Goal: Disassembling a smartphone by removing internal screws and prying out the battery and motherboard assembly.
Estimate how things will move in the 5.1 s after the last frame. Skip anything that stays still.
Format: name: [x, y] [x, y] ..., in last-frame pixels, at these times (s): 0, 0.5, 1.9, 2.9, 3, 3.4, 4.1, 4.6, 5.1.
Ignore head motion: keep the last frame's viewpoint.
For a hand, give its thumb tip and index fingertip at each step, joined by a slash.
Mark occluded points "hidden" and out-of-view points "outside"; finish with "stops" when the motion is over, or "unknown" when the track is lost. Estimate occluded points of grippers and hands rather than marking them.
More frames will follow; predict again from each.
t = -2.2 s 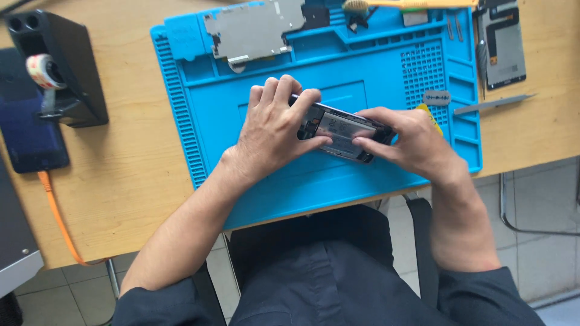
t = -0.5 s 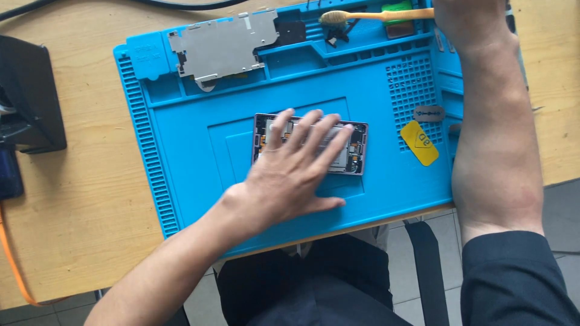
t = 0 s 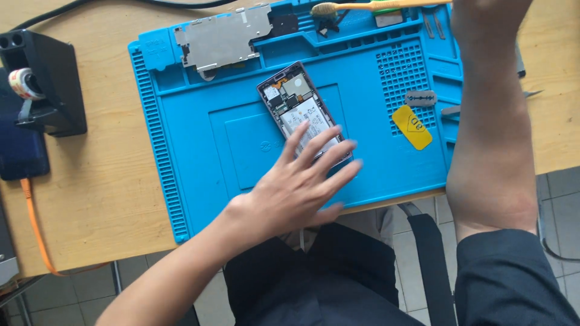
opened smartphone: [304, 118] [301, 129] [297, 95] [293, 94] [298, 93] [296, 95] stops
phone battery with metal backing: [310, 129] [294, 139] [287, 99] [284, 97] [289, 96] [286, 97] stops
gray precision screwdriver: hidden [362, 32] [330, 72] outside outside outside outside hidden hidden
black precision screwdriver: [467, 51] [467, 51] [467, 51] [467, 51] [467, 51] [467, 51] [407, 48] [340, 45] [325, 81]
left hand: [345, 208]/[358, 164] [294, 187]/[276, 132] [279, 130]/[280, 82] [274, 130]/[278, 79] [278, 132]/[280, 79] [275, 131]/[278, 79] [277, 132]/[279, 82] stops

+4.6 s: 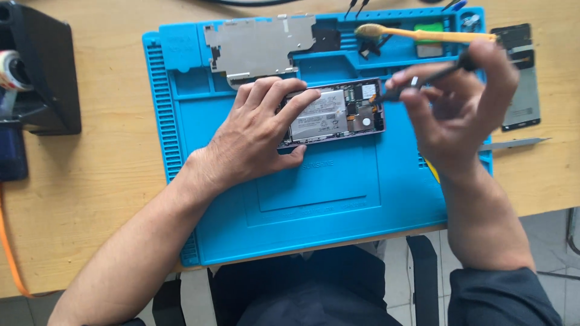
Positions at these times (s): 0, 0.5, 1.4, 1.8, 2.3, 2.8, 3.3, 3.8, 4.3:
black precision screwdriver: [428, 80] [392, 111] [379, 116] [372, 117] [366, 116] [376, 108] [375, 104] stops
left hand: [302, 147]/[315, 92] [305, 147]/[316, 92] [304, 136]/[330, 109] [310, 158]/[339, 124] [314, 164]/[338, 120] stops
right hand: [406, 91]/[470, 50] [375, 129]/[420, 100] [368, 130]/[405, 105] [361, 137]/[398, 104] [365, 131]/[388, 107] [364, 127]/[403, 91] [367, 118]/[398, 84] [358, 124]/[400, 86] [358, 126]/[386, 61]

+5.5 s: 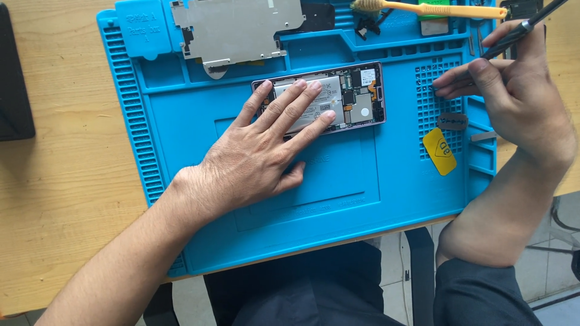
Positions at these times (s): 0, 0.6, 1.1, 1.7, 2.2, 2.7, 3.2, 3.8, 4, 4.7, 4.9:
opened smartphone: [319, 101] [320, 101] [318, 104] [322, 113] [342, 75] [322, 70] [391, 82] [341, 187] stops
phone battery with metal backing: [309, 103] [310, 104] [309, 107] [312, 116] [318, 96] [296, 120] [284, 106] [306, 142] [345, 232] [291, 296] [284, 311]
black precision screwdriver: [507, 41] [506, 43] [476, 79] [379, 24] [371, 21] [360, 18] [346, 15] hidden hidden hidden hidden
left hand: [307, 165]/[333, 115] [307, 165]/[332, 115] [307, 158]/[327, 97] [308, 154]/[307, 86] [319, 146]/[282, 66] [331, 168]/[314, 70] [289, 118]/[290, 68] [305, 163]/[304, 126] [348, 246]/[348, 193] outside outside
right hand: [474, 63]/[482, 48] [469, 69]/[475, 53] [443, 115]/[437, 95] [394, 39]/[389, 12] [409, 111]/outside [314, 149]/[343, 18] [397, 56]/outside [342, 114]/[332, 82] [354, 260]/[324, 194] [296, 313]/[281, 272] [287, 323]/[275, 294]

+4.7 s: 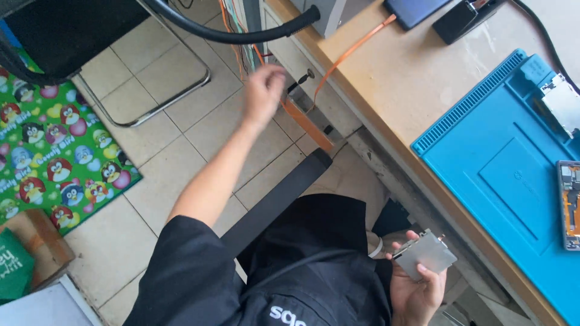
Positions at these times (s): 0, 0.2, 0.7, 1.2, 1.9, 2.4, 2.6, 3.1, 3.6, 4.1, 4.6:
phone battery with metal backing: [424, 256] [408, 257] [404, 252] [413, 262] [419, 287] outside outside outside [439, 325] [422, 311] [415, 306]
red and black test probe leads: hidden hidden hidden hidden [213, 167] [246, 170] [265, 152] [340, 196] [371, 219] [366, 218] [364, 212]
left hand: [281, 77]/[286, 71] [215, 31]/[216, 25] unknown
right hand: [419, 267]/[435, 238] [400, 265]/[419, 242] [398, 258]/[414, 239] [408, 266]/[427, 250] [410, 303]/[428, 267] outside/[461, 311] outside/[461, 316] outside/[463, 314] outside/[450, 306] [408, 323]/[431, 295] [402, 321]/[426, 291]

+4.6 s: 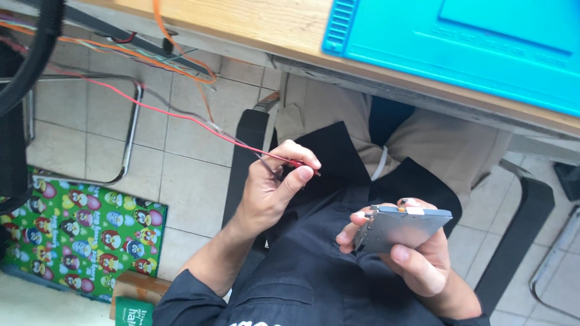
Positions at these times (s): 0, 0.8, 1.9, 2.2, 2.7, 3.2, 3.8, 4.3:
phone battery with metal backing: [401, 228] [411, 246] [392, 235] [356, 225] [349, 232] [350, 235] [324, 211] [393, 203]
red and black test probe leads: [288, 165] [293, 180] [293, 189] [289, 196] [289, 198] [289, 197] [286, 181] [246, 159]
left hand: [309, 168]/[317, 168] [311, 185]/[312, 176] [309, 195]/[308, 185] [302, 203]/[306, 190] [305, 206]/[308, 195] [305, 202]/[310, 194] [302, 187]/[316, 178] [268, 157]/[281, 160]
right hand: [397, 251]/[405, 205] [403, 266]/[412, 224] [389, 261]/[388, 205] [362, 248]/[347, 200] [354, 254]/[340, 210] [356, 258]/[341, 214] [324, 229]/[309, 218] [389, 222]/[419, 156]

